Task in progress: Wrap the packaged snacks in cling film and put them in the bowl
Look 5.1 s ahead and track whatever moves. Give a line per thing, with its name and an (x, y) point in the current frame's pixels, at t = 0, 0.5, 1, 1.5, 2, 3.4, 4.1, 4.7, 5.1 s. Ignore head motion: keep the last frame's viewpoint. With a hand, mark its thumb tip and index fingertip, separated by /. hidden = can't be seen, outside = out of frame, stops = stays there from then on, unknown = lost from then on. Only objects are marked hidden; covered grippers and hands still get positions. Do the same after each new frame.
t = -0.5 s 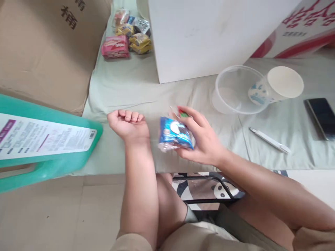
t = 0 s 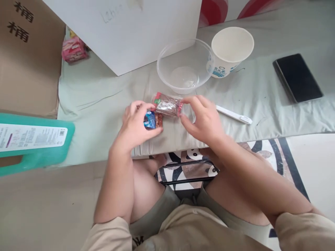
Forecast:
blue and brown snack packs: (152, 121) (148, 109) (158, 102) (170, 108) (177, 113) (175, 111) (174, 112) (184, 114) (191, 111)
red-edged brown snack packet: (168, 105) (132, 95) stops
white utility knife: (233, 115) (220, 108) (219, 106) (200, 115) (202, 116) (202, 114) (212, 103) (224, 106) (224, 106)
clear cling film: (152, 121) (149, 107) (160, 101) (171, 108) (177, 113) (176, 110) (174, 110) (170, 112) (176, 110)
left hand: (158, 127)/(155, 109) (131, 106)/(152, 104) (155, 95)/(156, 96) (165, 108)/(162, 102) (173, 114)/(165, 98) (174, 115)/(168, 98) (170, 107)/(166, 108) (153, 106)/(150, 105) (152, 107)/(149, 103)
right hand: (182, 113)/(178, 104) (214, 109)/(215, 101) (213, 107)/(219, 109) (197, 116)/(198, 121) (196, 118)/(194, 118) (200, 116)/(195, 113) (214, 106)/(211, 99) (205, 109)/(195, 111) (228, 100)/(219, 103)

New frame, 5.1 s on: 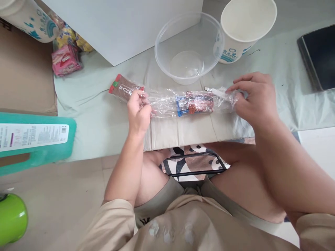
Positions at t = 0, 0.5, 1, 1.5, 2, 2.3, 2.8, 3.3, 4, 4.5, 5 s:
blue and brown snack packs: (195, 104) (194, 104) (191, 112) (191, 112) (191, 112) (188, 114) (185, 115) (188, 112) (184, 65) stops
clear cling film: (178, 104) (175, 107) (190, 128) (184, 124) (176, 119) (171, 119) (181, 127) (179, 125) (187, 118) (183, 123) (185, 125)
left hand: (152, 100)/(148, 97) (153, 106)/(152, 108) (164, 133)/(173, 132) (154, 111)/(161, 104) (147, 99)/(146, 97) (137, 91)/(138, 96) (169, 112)/(176, 108) (163, 113)/(172, 101) (165, 114)/(175, 107) (161, 112)/(172, 108) (159, 106)/(160, 94)
right hand: (237, 90)/(226, 94) (221, 105)/(217, 109) (212, 127)/(210, 133) (220, 113)/(212, 98) (206, 112)/(197, 102) (195, 120)/(186, 104) (190, 118)/(178, 102) (191, 117)/(182, 98) (181, 68)/(185, 25) (191, 121)/(183, 113) (195, 122)/(192, 117)

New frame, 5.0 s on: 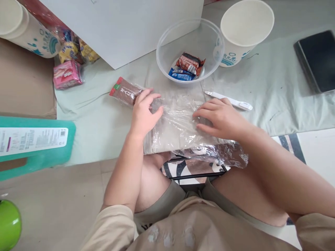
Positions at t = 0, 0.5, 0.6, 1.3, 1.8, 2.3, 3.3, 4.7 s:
clear cling film: (186, 127) (185, 129) (185, 129) (186, 129) (188, 132) (193, 138) (198, 150) (195, 143)
left hand: (160, 109)/(161, 97) (164, 108)/(164, 104) (164, 108)/(163, 106) (159, 110)/(154, 103) (162, 108)/(155, 104) (167, 115)/(164, 107) (174, 116)/(169, 106) (170, 111)/(168, 111)
right hand: (197, 124)/(193, 120) (199, 119)/(195, 117) (199, 119)/(195, 117) (200, 119)/(195, 117) (200, 119)/(198, 120) (202, 113)/(197, 112) (195, 114)/(191, 115) (199, 107)/(192, 110)

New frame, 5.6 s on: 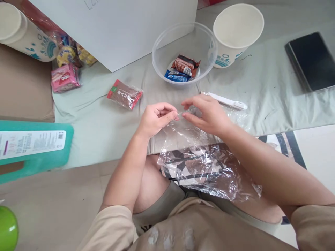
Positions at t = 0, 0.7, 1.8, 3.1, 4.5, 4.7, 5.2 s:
clear cling film: (202, 155) (204, 158) (205, 162) (208, 159) (201, 150) (202, 150) (204, 148)
left hand: (182, 113)/(176, 114) (178, 116)/(176, 115) (183, 123)/(182, 126) (183, 124)/(181, 126) (180, 123)/(176, 124) (180, 124)/(177, 125) (179, 126)/(177, 126)
right hand: (184, 113)/(183, 110) (188, 115)/(188, 116) (189, 127)/(187, 117) (188, 127)/(186, 119) (186, 128)/(188, 115) (185, 127)/(188, 115) (186, 129)/(185, 121)

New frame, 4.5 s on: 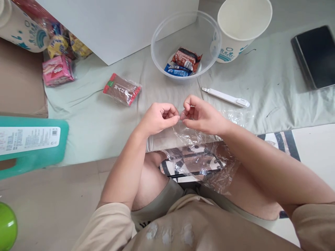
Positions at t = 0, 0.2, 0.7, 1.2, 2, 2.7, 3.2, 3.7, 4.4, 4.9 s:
clear cling film: (202, 148) (202, 148) (204, 146) (198, 150) (204, 155) (206, 153) (200, 141) (193, 135) (187, 135) (187, 135)
left hand: (179, 120)/(176, 121) (180, 121)/(176, 122) (179, 123)/(176, 123) (179, 119)/(176, 120) (180, 117)/(177, 116) (183, 107)/(181, 110) (179, 110)/(178, 114) (176, 113)/(175, 116) (175, 117)/(175, 113) (184, 107)/(177, 112)
right hand: (186, 125)/(188, 111) (185, 124)/(188, 111) (186, 126)/(185, 118) (184, 123)/(181, 113) (185, 117)/(182, 108) (186, 111)/(184, 112) (187, 112)/(183, 115) (191, 113)/(190, 115) (185, 121)/(181, 115) (189, 117)/(181, 116)

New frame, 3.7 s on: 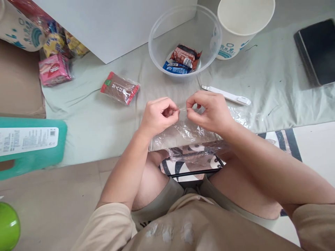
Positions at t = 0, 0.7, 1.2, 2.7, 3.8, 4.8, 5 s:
clear cling film: (193, 134) (187, 134) stops
left hand: (175, 112)/(175, 115) (175, 116)/(174, 112) (183, 105)/(177, 111) (174, 111)/(173, 112) (172, 111)/(172, 114) (169, 105)/(168, 109) (169, 107)/(168, 110)
right hand: (191, 112)/(190, 114) (185, 120)/(180, 114) (189, 116)/(180, 115) (180, 115)/(181, 112) (185, 113)/(183, 110) (182, 113)/(190, 115) (182, 110)/(191, 113)

